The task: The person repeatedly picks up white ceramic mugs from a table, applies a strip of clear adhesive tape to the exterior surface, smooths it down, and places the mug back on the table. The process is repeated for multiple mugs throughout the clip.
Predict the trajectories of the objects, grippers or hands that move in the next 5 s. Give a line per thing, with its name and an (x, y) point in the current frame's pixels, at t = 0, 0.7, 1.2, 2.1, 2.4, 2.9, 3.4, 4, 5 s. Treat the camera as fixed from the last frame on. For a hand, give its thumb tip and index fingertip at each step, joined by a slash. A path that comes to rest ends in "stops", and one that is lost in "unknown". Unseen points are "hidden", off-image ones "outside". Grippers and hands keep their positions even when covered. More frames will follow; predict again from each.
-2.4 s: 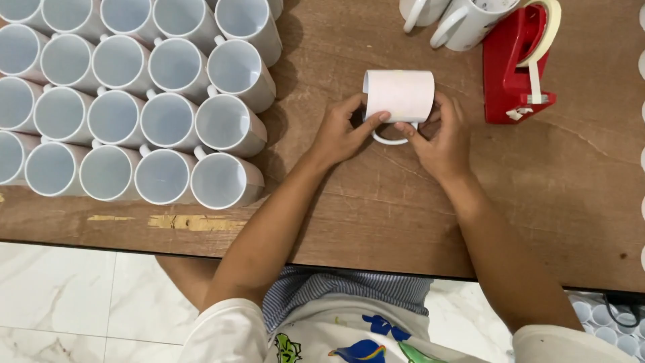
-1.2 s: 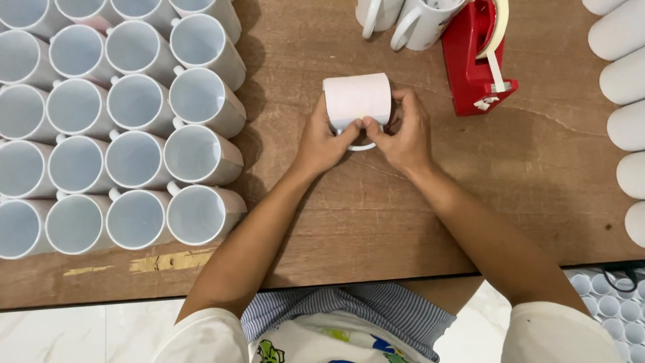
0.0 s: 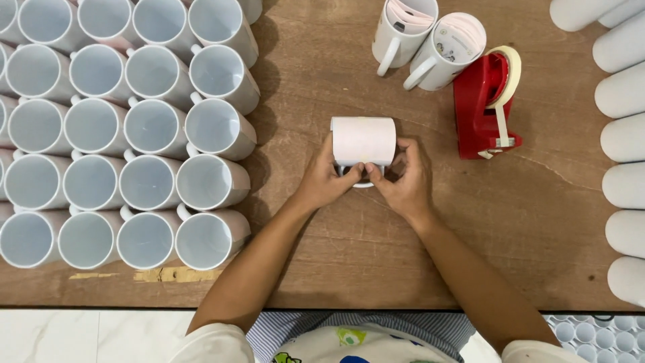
left hand: (361, 166)/(354, 143) (364, 167)/(359, 142) (363, 170)/(356, 146) (365, 172)/(356, 150) (365, 173)/(356, 148) (356, 161)/(356, 140) (367, 170)/(361, 151) (364, 172)/(364, 158) (360, 164)/(362, 167)

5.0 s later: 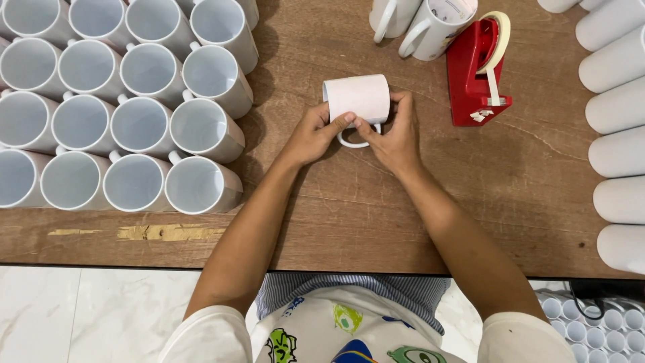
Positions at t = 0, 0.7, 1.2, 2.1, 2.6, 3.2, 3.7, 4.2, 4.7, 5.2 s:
left hand: (354, 113)/(356, 118) (359, 113)/(359, 121) (355, 110)/(356, 116) (362, 128)/(361, 126) (332, 96)/(343, 113) (344, 107)/(345, 127) (364, 127)/(361, 140) (358, 124)/(359, 137) (362, 126)/(361, 138) (365, 126)/(357, 137)
right hand: (356, 120)/(388, 97) (361, 120)/(386, 99) (360, 125)/(385, 99) (380, 119)/(395, 93) (369, 121)/(380, 95) (361, 130)/(383, 96) (373, 129)/(401, 99) (366, 133)/(398, 97) (374, 128)/(397, 98) (378, 125)/(397, 98)

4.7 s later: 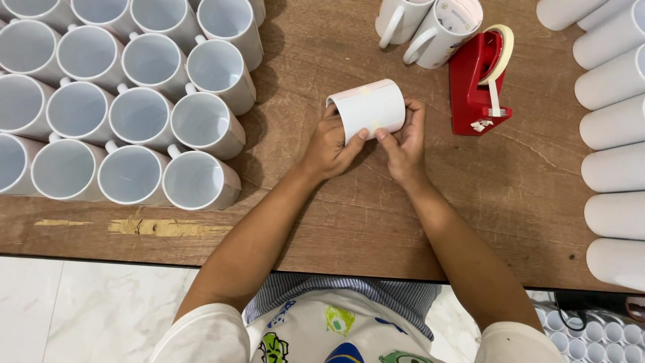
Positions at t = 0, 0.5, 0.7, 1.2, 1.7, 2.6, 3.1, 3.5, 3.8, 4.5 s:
white mug with taped pink paper: (367, 109) (367, 108) (367, 111) (361, 113) (361, 114) (374, 123) (372, 123) (374, 125) (376, 125) (367, 125)
left hand: (366, 130)/(364, 142) (370, 130)/(361, 141) (369, 134)/(358, 144) (346, 112)/(340, 140) (361, 109)/(358, 126) (377, 140)/(356, 156) (376, 138)/(356, 156) (386, 150)/(369, 163) (383, 148)/(367, 158) (356, 124)/(351, 145)
right hand: (378, 133)/(402, 104) (382, 130)/(402, 104) (379, 130)/(401, 105) (370, 133)/(394, 108) (372, 131)/(395, 93) (397, 118)/(396, 95) (394, 115)/(391, 96) (404, 112)/(400, 94) (396, 119)/(407, 90) (381, 134)/(410, 82)

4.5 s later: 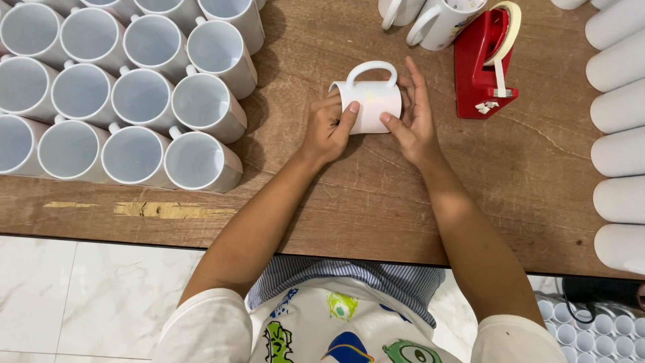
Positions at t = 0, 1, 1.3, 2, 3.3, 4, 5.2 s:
white mug with taped pink paper: (367, 105) (374, 106) (374, 105) (369, 101) (378, 97) outside outside
left hand: (355, 103)/(351, 127) (365, 112)/(347, 134) (363, 112)/(344, 133) (352, 93)/(340, 120) (347, 97)/(347, 96) (332, 58)/(334, 83) (327, 52)/(326, 79)
right hand: (381, 115)/(410, 60) (372, 107)/(405, 61) (369, 119)/(408, 59) (365, 138)/(428, 57) (372, 130)/(399, 77) (315, 13)/outside outside

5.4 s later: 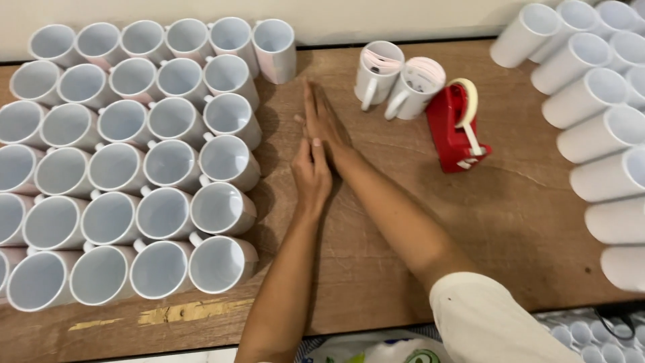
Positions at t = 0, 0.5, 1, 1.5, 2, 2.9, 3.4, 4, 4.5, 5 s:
plain white ceramic mug: (524, 35) (524, 35) (524, 35) (524, 35) (530, 37) (473, 130) (392, 196) (380, 181) (368, 179) (369, 177)
left hand: (315, 142)/(320, 153) (454, 193)/(447, 188) (527, 174)/(533, 145) (531, 150)/(530, 122) (533, 152)/(533, 126) (451, 229)/(445, 224) (392, 211)/(374, 210) (386, 193)/(377, 189) (367, 177)/(362, 183) (366, 173)/(362, 173)
right hand: (296, 117)/(306, 81) (432, 211)/(439, 173) (506, 162)/(537, 123) (521, 92)/(558, 65) (510, 65)/(545, 41) (536, 127)/(526, 79) (459, 170)/(397, 176) (386, 206)/(400, 164) (386, 93)/(385, 86) (379, 69)/(378, 53)

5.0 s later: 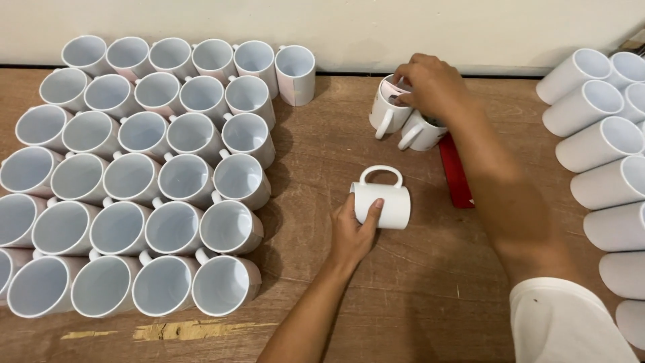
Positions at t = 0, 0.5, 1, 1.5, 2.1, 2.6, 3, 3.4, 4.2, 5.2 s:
pale pink paper slip: (395, 91) (397, 84) (401, 189) (390, 206) (386, 209) stops
left hand: (379, 202)/(374, 200) (380, 203)/(375, 203) (362, 196)/(373, 211) (368, 200)/(377, 208) (350, 192)/(351, 197) (376, 233)/(371, 194) stops
right hand: (398, 101)/(399, 85) (403, 85)/(405, 80) (398, 206)/(392, 198) (399, 216)/(401, 199) (388, 220)/(396, 197) (387, 223)/(393, 200) (391, 228)/(397, 198) stops

